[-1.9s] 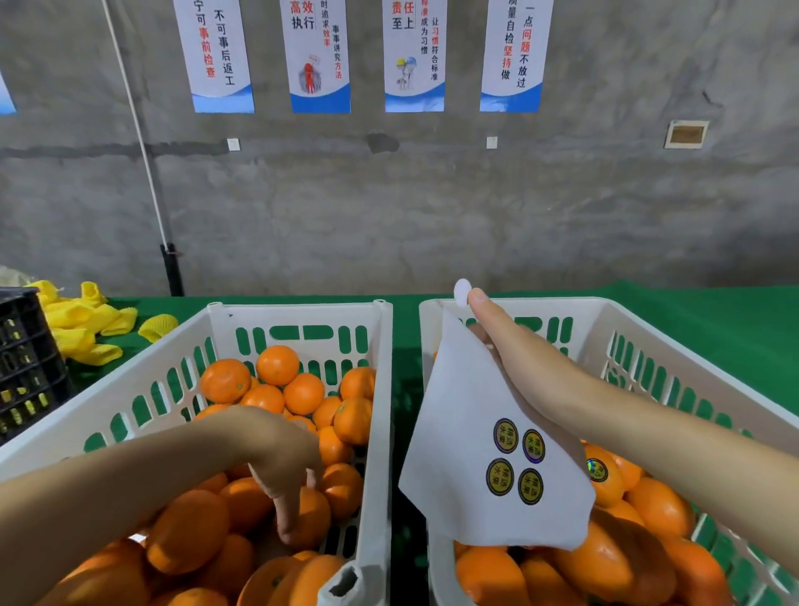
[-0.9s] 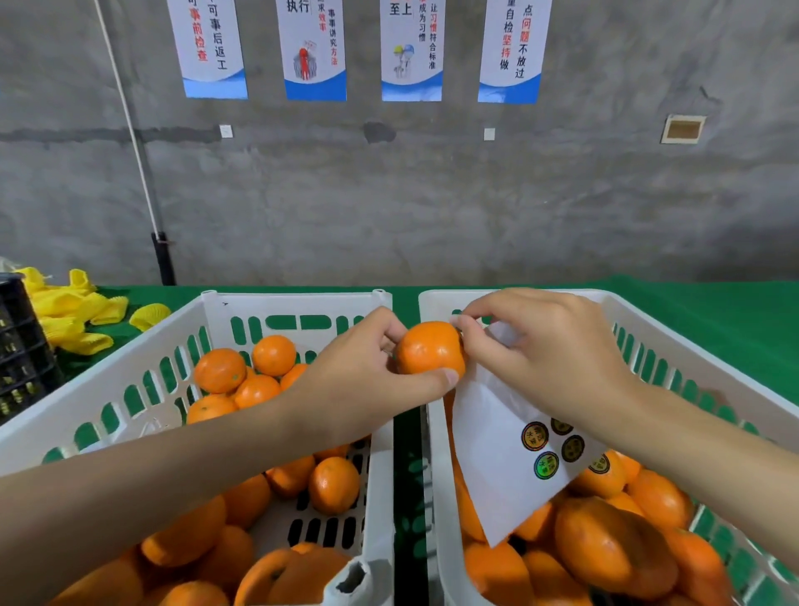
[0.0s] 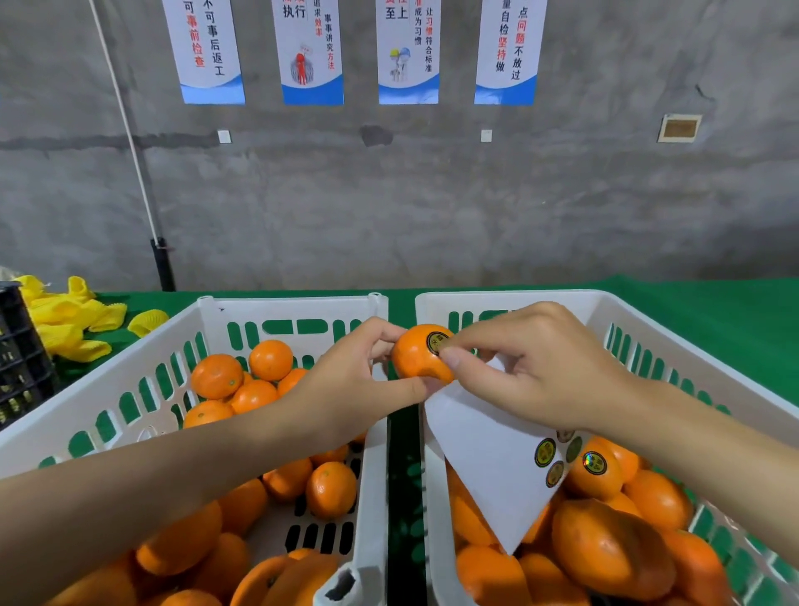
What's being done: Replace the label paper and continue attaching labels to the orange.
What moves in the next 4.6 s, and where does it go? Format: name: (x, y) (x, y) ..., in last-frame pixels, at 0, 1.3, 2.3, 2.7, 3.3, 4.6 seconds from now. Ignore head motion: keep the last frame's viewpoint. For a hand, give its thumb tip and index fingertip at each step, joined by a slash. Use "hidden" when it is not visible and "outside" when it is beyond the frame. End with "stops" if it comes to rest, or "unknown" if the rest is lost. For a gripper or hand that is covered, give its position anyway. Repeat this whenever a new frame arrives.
white label backing sheet: (499, 450) (489, 427) (398, 340) (403, 344) (400, 352) (497, 454)
left hand: (443, 381)/(422, 345) (468, 405)/(483, 407) (401, 339)/(427, 333) (410, 340)/(431, 339) (419, 338)/(441, 365) (439, 416)/(457, 404)
right hand: (448, 339)/(435, 355) (494, 263)/(497, 328) (429, 349)/(425, 323) (430, 345)/(427, 330) (441, 350)/(441, 382) (460, 299)/(431, 293)

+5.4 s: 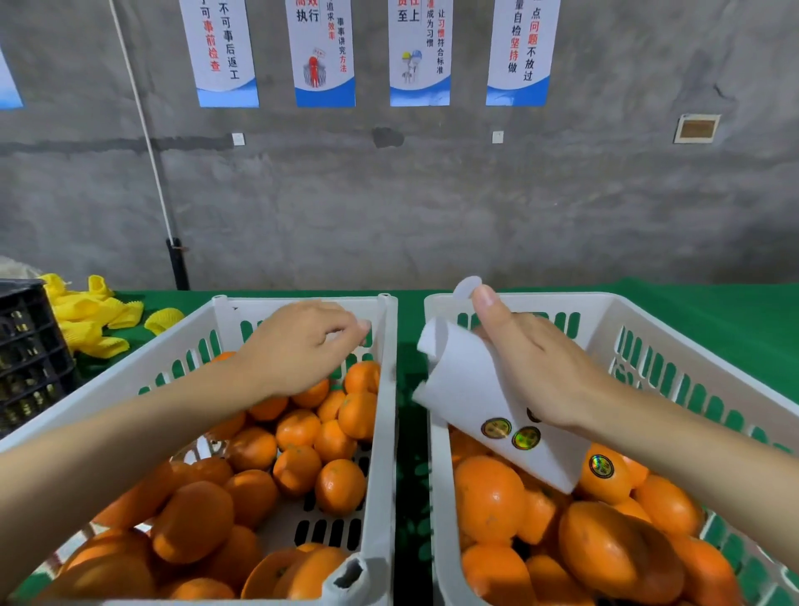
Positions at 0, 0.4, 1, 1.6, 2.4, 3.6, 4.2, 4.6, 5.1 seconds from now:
white label backing sheet: (493, 406) (482, 407) (493, 401) (478, 391) (487, 401) (515, 353) (511, 375) (488, 401) (408, 326)
orange: (297, 470) (301, 471) (333, 310) (404, 344) (415, 345) (431, 352) hidden hidden hidden
round sticker label: (467, 289) (445, 324) (449, 337) (462, 325) (439, 332) (457, 349) hidden hidden hidden
left hand: (365, 317)/(354, 349) (303, 485)/(305, 453) (355, 300)/(321, 326) (441, 362)/(409, 330) (449, 385)/(424, 330) (453, 393)/(440, 326) (448, 349)/(445, 341) (478, 415)/(483, 396) (413, 321)/(424, 322)
right hand: (480, 289)/(498, 373) (467, 318)/(512, 379) (460, 330)/(514, 373) (470, 319)/(468, 324) (445, 341)/(449, 351) (529, 281)/(496, 298) (496, 278)/(533, 333) (462, 299)/(513, 351) (466, 320)/(453, 309)

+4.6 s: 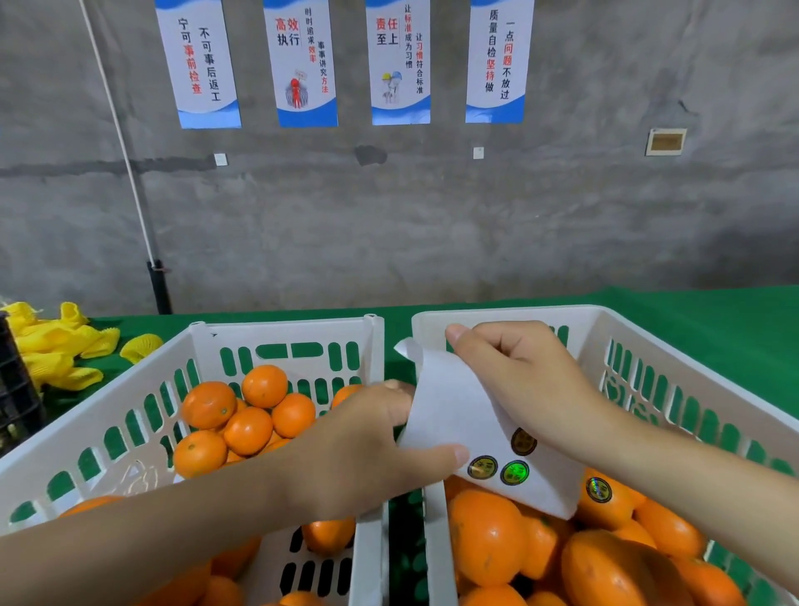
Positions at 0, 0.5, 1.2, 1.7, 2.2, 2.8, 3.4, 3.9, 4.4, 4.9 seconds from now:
white label backing sheet: (481, 431) (394, 352) (376, 335) (365, 343) (368, 339) (369, 343) (373, 350) stops
left hand: (472, 447)/(476, 424) (399, 348)/(411, 347) (390, 324)/(411, 344) (413, 375)/(434, 370) (404, 378)/(425, 356) (399, 383)/(409, 403) (411, 392)/(424, 407) (411, 395)/(422, 418) (410, 361)/(432, 365) (421, 370)/(436, 421)
right hand: (449, 323)/(504, 376) (454, 344)/(441, 333) (433, 374)/(428, 363) (434, 375)/(421, 364) (429, 381)/(420, 370) (426, 392)/(409, 382) (429, 394)/(412, 392) (431, 394)/(414, 392) (424, 395)/(406, 367) (436, 378)/(422, 385)

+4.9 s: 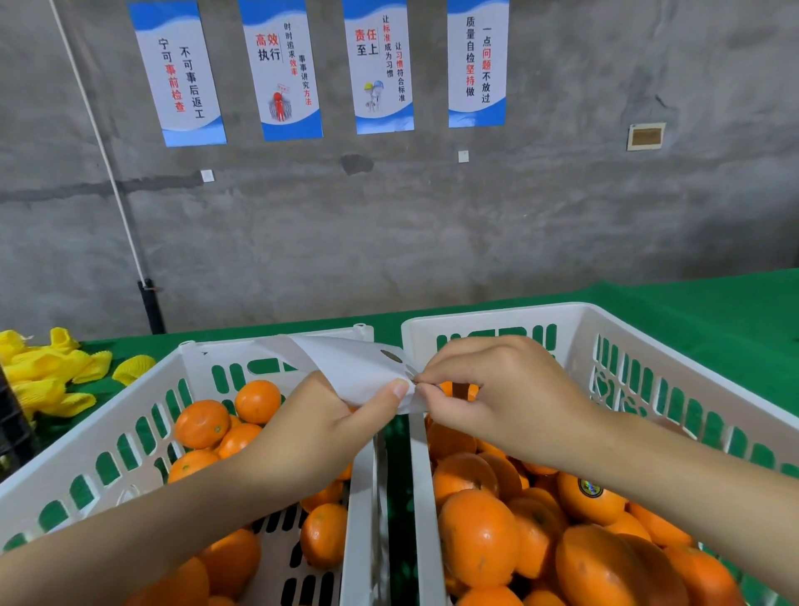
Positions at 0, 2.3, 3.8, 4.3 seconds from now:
white label backing sheet: (356, 366) (495, 456) (490, 489) (488, 490)
orange: (325, 536) (308, 495) (387, 397) (392, 397)
round sticker label: hidden (433, 391) (407, 384) (414, 386)
left hand: (405, 378)/(420, 429) (333, 474)/(308, 468) (431, 438)/(406, 366) (429, 439)/(411, 368)
right hand: (420, 385)/(408, 393) (437, 378)/(462, 397) (414, 402)/(402, 405) (413, 398)/(438, 433)

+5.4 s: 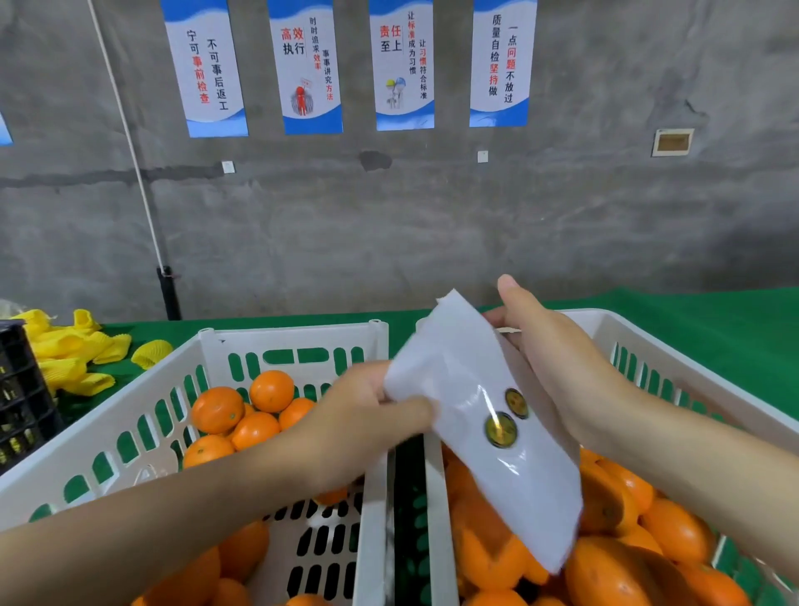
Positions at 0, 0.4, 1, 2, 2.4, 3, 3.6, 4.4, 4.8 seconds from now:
white label backing sheet: (487, 419) (431, 370) (444, 341) (405, 368) (424, 374) (490, 492) (527, 517) (529, 523) (525, 490)
orange: (514, 433) (559, 450) (559, 450) hidden hidden hidden hidden hidden hidden
orange: hidden (290, 474) (290, 474) hidden hidden hidden (291, 469) (349, 458) (346, 372)
round sticker label: hidden hidden hidden hidden (440, 354) (444, 333) (425, 383) (421, 400) (464, 363)
left hand: (433, 400)/(462, 392) (386, 346)/(390, 335) (401, 349)/(423, 353) (420, 367)/(441, 398) (424, 374)/(442, 390) (471, 447)/(458, 478) (302, 503)/(298, 466) (345, 470)/(351, 447) (370, 391)/(345, 335)
right hand: (488, 281)/(464, 339) (448, 367)/(446, 320) (449, 351)/(432, 324) (437, 371)/(431, 362) (452, 342)/(438, 363) (462, 330)/(446, 363) (438, 373)/(435, 366) (436, 389)/(431, 368) (469, 352)/(463, 358)

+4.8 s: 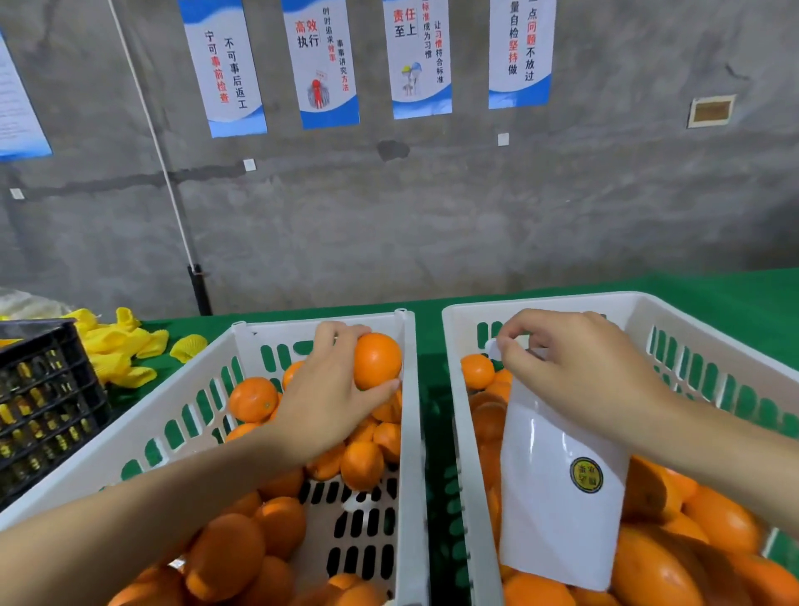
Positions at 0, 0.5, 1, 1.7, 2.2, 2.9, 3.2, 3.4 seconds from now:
white label backing sheet: (562, 475) (564, 466) (565, 490) (570, 465) (573, 470) (503, 401) (460, 333) (454, 345)
orange: (375, 361) (421, 355) (437, 368) (447, 372) hidden hidden hidden hidden
round sticker label: (494, 349) (491, 324) (465, 353) (478, 371) hidden hidden hidden hidden
left hand: (400, 379)/(373, 324) (463, 389)/(421, 316) (480, 405)/(450, 324) (481, 415)/(464, 322) (474, 384)/(497, 368) (487, 391)/(506, 382) (441, 339)/(460, 350) (445, 340)/(468, 357)
right hand: (500, 337)/(493, 344) (505, 323)/(494, 329) (468, 362)/(454, 362) (505, 300)/(522, 359) (506, 277)/(497, 336) (502, 291)/(498, 275) (482, 337)/(475, 323) (462, 369)/(457, 341)

